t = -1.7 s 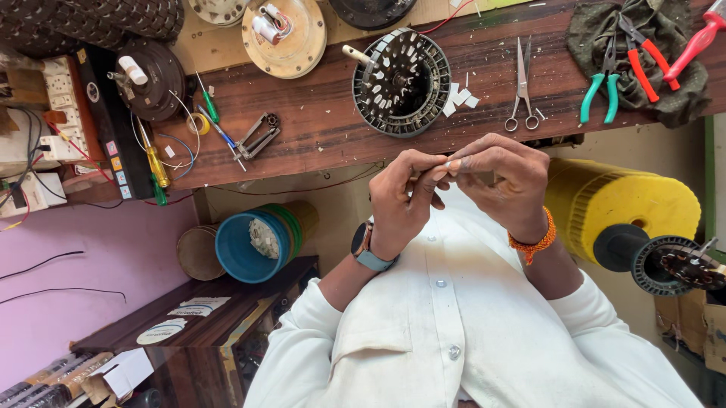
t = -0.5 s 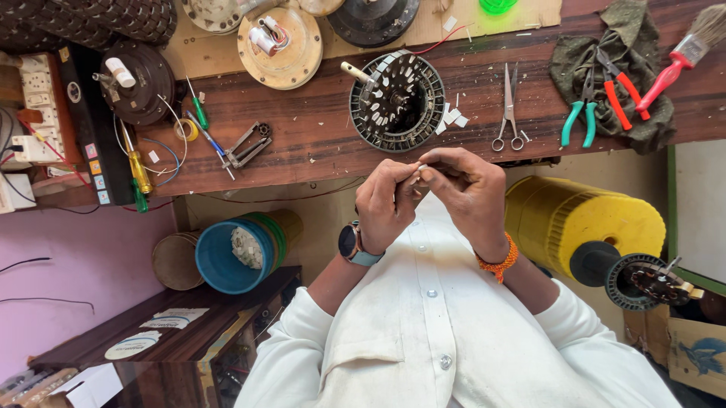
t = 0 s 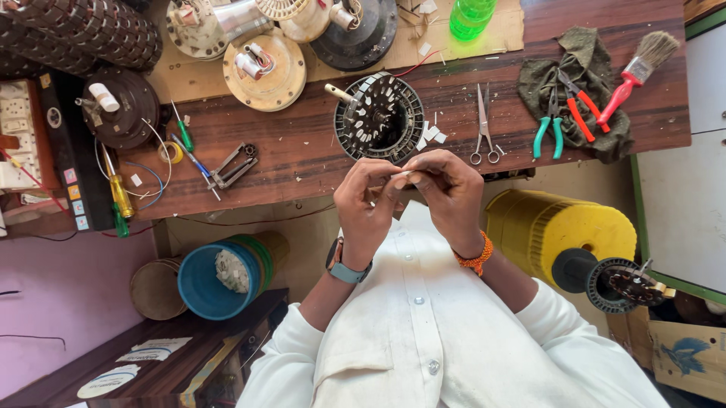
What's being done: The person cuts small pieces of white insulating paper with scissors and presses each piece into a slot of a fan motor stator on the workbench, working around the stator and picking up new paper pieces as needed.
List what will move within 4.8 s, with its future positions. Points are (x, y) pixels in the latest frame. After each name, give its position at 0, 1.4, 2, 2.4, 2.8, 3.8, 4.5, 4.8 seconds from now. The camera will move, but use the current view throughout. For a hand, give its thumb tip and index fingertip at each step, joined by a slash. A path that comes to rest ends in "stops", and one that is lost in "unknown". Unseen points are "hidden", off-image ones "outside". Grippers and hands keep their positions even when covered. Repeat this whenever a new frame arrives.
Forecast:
small white insulating paper piece: (404, 175) (389, 194) (404, 187) hidden hidden hidden (438, 227) hidden
left hand: (403, 177)/(397, 171) (381, 197)/(386, 182) (401, 191)/(397, 183) (428, 338)/(439, 333) (451, 349)/(459, 342) (467, 313)/(466, 307) (399, 252)/(382, 257) (394, 230)/(387, 222)
right hand: (412, 173)/(414, 167) (405, 183)/(398, 169) (407, 188)/(411, 183) (417, 189)/(414, 185) (416, 184)/(412, 180) (421, 168)/(413, 167) (478, 210)/(465, 175) (405, 214)/(414, 194)

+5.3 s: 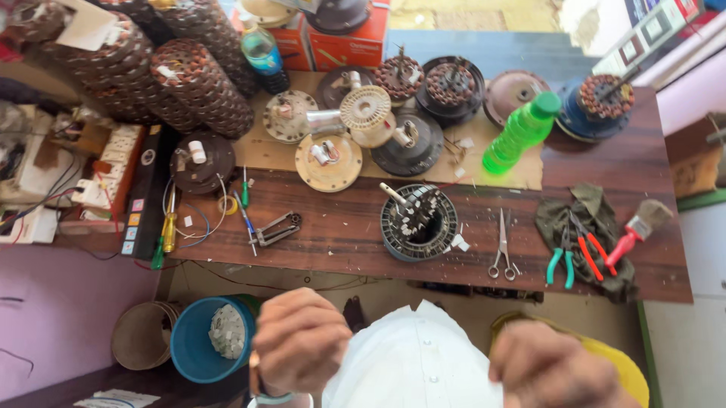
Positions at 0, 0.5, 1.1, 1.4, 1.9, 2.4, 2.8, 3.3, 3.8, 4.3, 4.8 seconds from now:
small white insulating paper piece: hidden hidden hidden (471, 275) (414, 297) (411, 295) (416, 298) (436, 279) (416, 288) (415, 284) (402, 242)
left hand: (354, 336)/(344, 329) (361, 305)/(350, 305) (382, 320)/(364, 306) (399, 296)/(388, 283) (414, 289)/(411, 282) (415, 291)/(412, 283) (419, 297)/(418, 290) (440, 290)/(438, 274) (409, 284)/(416, 282) (413, 275)/(413, 273) (400, 237)/(398, 231)
right hand: (517, 366)/(536, 365) outside outside (472, 270)/(471, 263) (423, 291)/(417, 289) (419, 297)/(412, 286) (422, 299)/(419, 294) (434, 289)/(440, 284) (485, 272)/(486, 273) (496, 255)/(512, 246) (486, 276)/(498, 260)

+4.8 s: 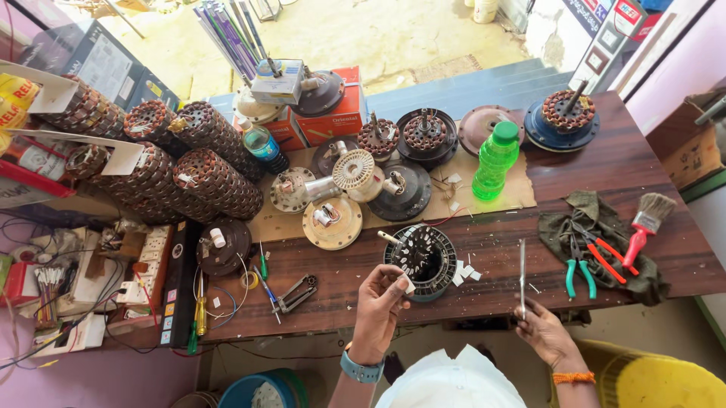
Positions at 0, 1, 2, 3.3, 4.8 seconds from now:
small white insulating paper piece: (407, 284) (399, 280) (389, 280) (387, 290) (374, 290)
steel scissors: (523, 281) (412, 309) (409, 316) (406, 320) (500, 259)
left hand: (404, 279)/(402, 274) (390, 274)/(400, 269) (381, 276)/(390, 268) (377, 284)/(387, 277) (381, 290)/(376, 268)
right hand: (506, 303)/(516, 284) (426, 376)/(403, 357) (423, 370)/(408, 354) (427, 379)/(420, 371) (485, 283)/(474, 282)

